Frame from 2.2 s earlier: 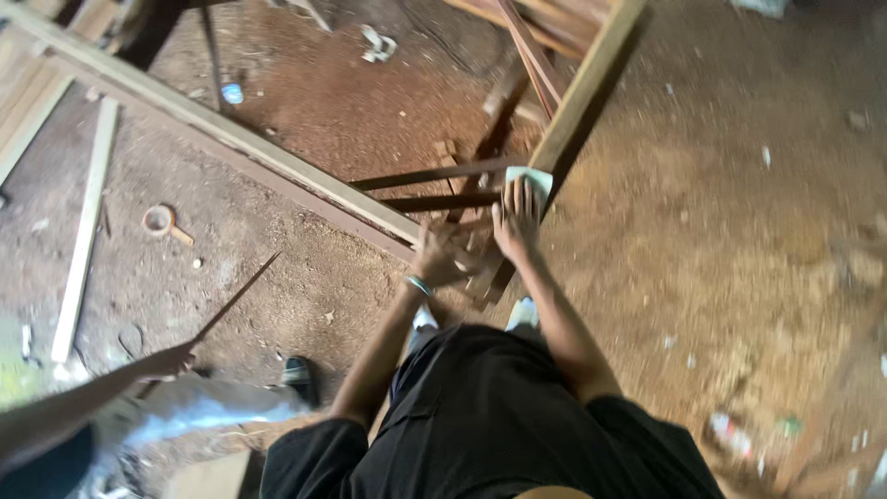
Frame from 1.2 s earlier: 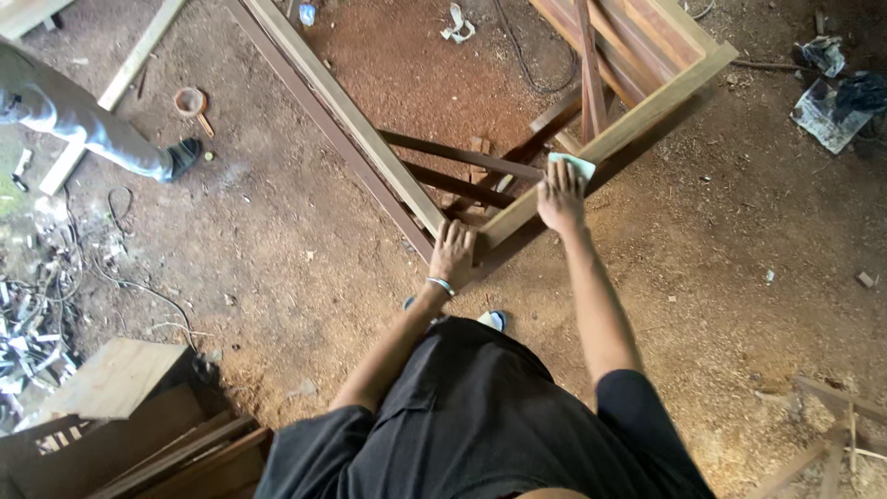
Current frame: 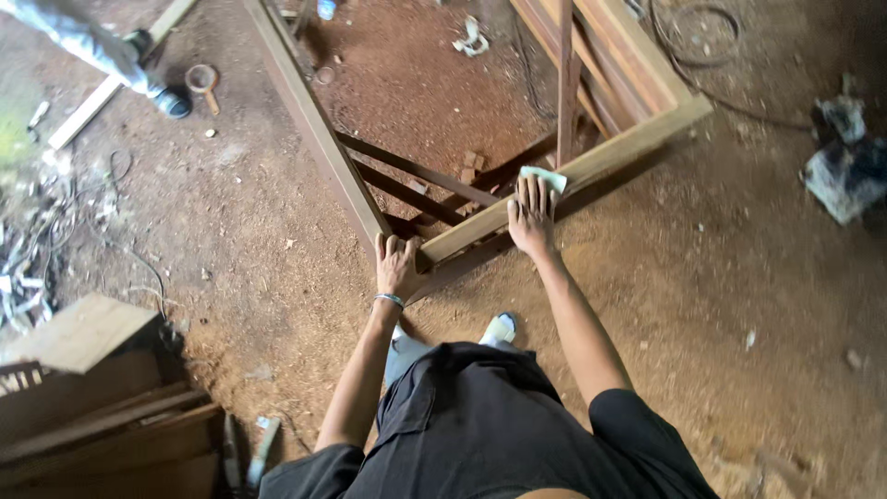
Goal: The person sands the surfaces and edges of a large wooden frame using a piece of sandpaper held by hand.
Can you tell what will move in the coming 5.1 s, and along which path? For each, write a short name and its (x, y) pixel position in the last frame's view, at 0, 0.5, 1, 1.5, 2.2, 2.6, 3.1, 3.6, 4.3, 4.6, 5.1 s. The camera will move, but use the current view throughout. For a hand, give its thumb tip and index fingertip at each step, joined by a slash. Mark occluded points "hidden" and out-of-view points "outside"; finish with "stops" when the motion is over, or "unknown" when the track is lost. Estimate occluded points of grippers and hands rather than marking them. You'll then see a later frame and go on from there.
pale green sandpaper: (542, 183) (550, 187) (553, 189) (552, 198) (587, 178) (600, 183) (606, 181) (630, 164) (658, 156) (654, 142) (672, 144)
left hand: (435, 271)/(414, 239) (431, 275)/(411, 251) (427, 280)/(411, 252) (433, 289)/(417, 257) (473, 283)/(439, 252) (487, 277)/(450, 260) (487, 282)/(449, 269) (478, 278)/(443, 263) (573, 215)/(557, 206) (585, 210)/(571, 218) (593, 209)/(581, 215)
right hand: (512, 203)/(522, 179) (519, 204)/(527, 180) (518, 204)/(528, 183) (519, 209)/(530, 189) (569, 198)/(564, 178) (576, 193)/(575, 179) (581, 202)/(584, 184) (603, 181)/(608, 163) (645, 182)/(644, 157) (639, 170)/(637, 144) (652, 172)/(655, 144)

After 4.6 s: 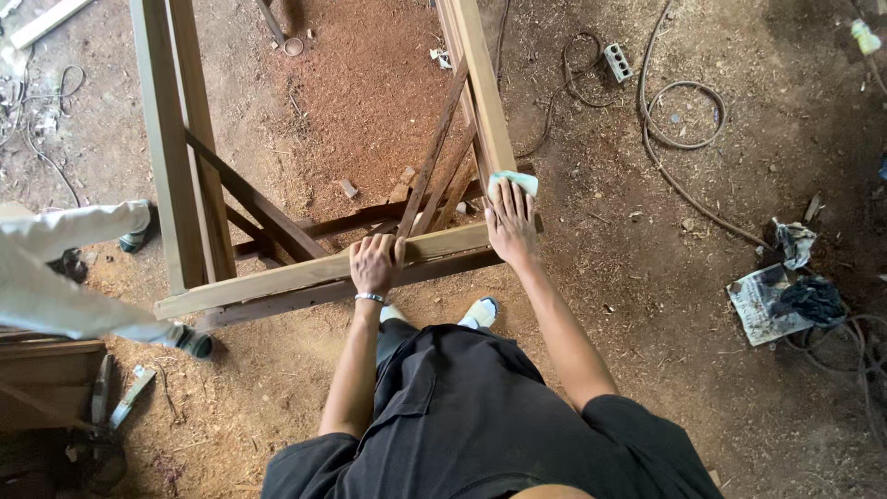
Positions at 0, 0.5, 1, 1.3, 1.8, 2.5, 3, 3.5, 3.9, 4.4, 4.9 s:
pale green sandpaper: (513, 187) (521, 196) (516, 194) (513, 175) (509, 185) (492, 224) (495, 211) (506, 199) (510, 195) (523, 197) (522, 206)
left hand: (402, 238)/(393, 242) (404, 240)/(398, 242) (396, 237)/(392, 236) (393, 240)/(389, 237) (406, 241)/(400, 243) (414, 249)/(408, 266) (420, 240)/(416, 247) (431, 243)/(422, 244) (421, 250)/(416, 237) (305, 264)/(307, 280) (303, 266)/(305, 287)
right hand: (490, 211)/(496, 184) (494, 218)/(506, 190) (489, 214)/(503, 186) (486, 195)/(501, 168) (478, 211)/(492, 182) (474, 257)/(476, 226) (472, 240)/(480, 210) (479, 221)/(491, 193) (480, 218)/(495, 190) (492, 210)/(514, 183) (494, 221)/(515, 195)

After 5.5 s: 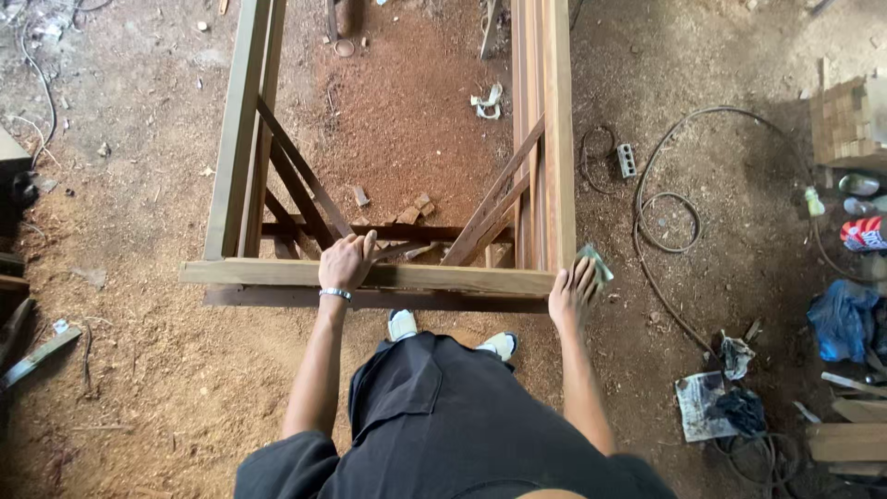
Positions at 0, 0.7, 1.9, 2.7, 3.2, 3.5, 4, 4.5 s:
pale green sandpaper: (593, 266) (606, 260) (579, 252) (521, 252) (505, 242) (504, 238) (469, 240) (463, 243)
left hand: (374, 233)/(364, 253) (382, 233)/(371, 250) (415, 435)/(399, 434) (437, 275)/(422, 251) (416, 272)/(415, 229) (373, 246)/(363, 227) (378, 241)/(370, 235) (382, 242)/(372, 240)
right hand: (564, 268)/(587, 255) (580, 258)/(607, 250) (549, 272)/(567, 245) (487, 262)/(501, 238) (471, 251)/(489, 229) (471, 242)/(487, 224) (439, 248)/(453, 226) (433, 263)/(447, 233)

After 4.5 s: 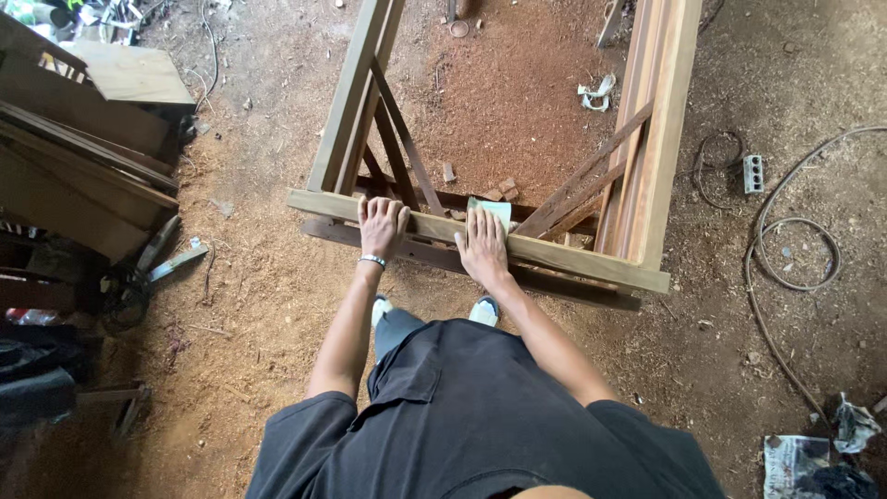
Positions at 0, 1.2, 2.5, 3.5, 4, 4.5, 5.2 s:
pale green sandpaper: (488, 216) (419, 197) (394, 184) (375, 169) (359, 162) (372, 144) (347, 160)
left hand: (407, 208)/(401, 207) (353, 209)/(325, 181) (353, 203)/(332, 157) (339, 189)/(345, 179) (333, 197)/(343, 185) (315, 199)/(332, 190) (352, 105)/(361, 102)
right hand: (456, 233)/(473, 206) (382, 204)/(404, 180) (361, 199)/(378, 172) (339, 164)/(368, 149) (323, 162)/(347, 144) (340, 132)/(367, 121) (325, 142)/(355, 144)

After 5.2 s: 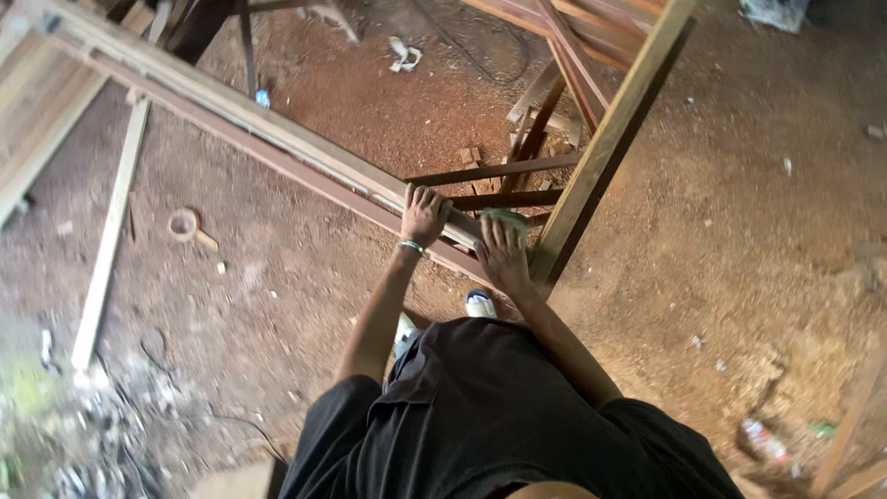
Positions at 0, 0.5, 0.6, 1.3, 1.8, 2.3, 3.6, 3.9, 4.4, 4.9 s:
pale green sandpaper: (504, 226) (517, 249) (517, 254) (551, 245) (555, 252) (552, 288) (577, 268) (563, 300) (549, 298) (557, 295)
left hand: (448, 208)/(441, 202) (447, 225)/(444, 211) (446, 228)/(443, 214) (432, 231)/(430, 220) (428, 233)/(426, 225) (429, 250)/(422, 210) (433, 252)/(429, 221) stops
right hand: (477, 245)/(487, 216) (492, 265)/(505, 240) (493, 269)/(511, 247) (531, 250)/(554, 230) (513, 260)/(540, 243) (512, 302)/(539, 279) (539, 260)/(570, 247) (521, 290)/(554, 278) (508, 289)/(542, 278) (518, 286)/(549, 272)

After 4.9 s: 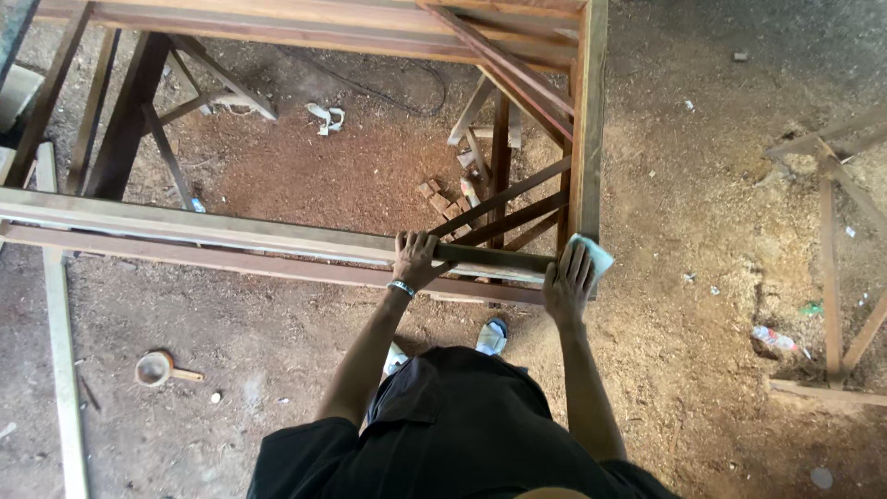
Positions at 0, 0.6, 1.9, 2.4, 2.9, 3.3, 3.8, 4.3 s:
pale green sandpaper: (589, 258) (582, 246) (589, 266) (582, 245) (583, 229) (576, 240) (565, 246) (553, 242)
left hand: (456, 267)/(437, 241) (459, 265)/(439, 240) (437, 229)/(419, 234) (434, 232)/(419, 234) (430, 239)/(418, 233) (440, 239)/(427, 224) (446, 255)/(444, 226) (447, 250)/(449, 224)
right hand: (552, 264)/(573, 241) (543, 255)/(559, 233) (551, 283)/(575, 255) (546, 257)/(568, 232) (544, 228)/(571, 210) (537, 236)/(565, 220) (524, 238)/(552, 223) (515, 230)/(539, 215)

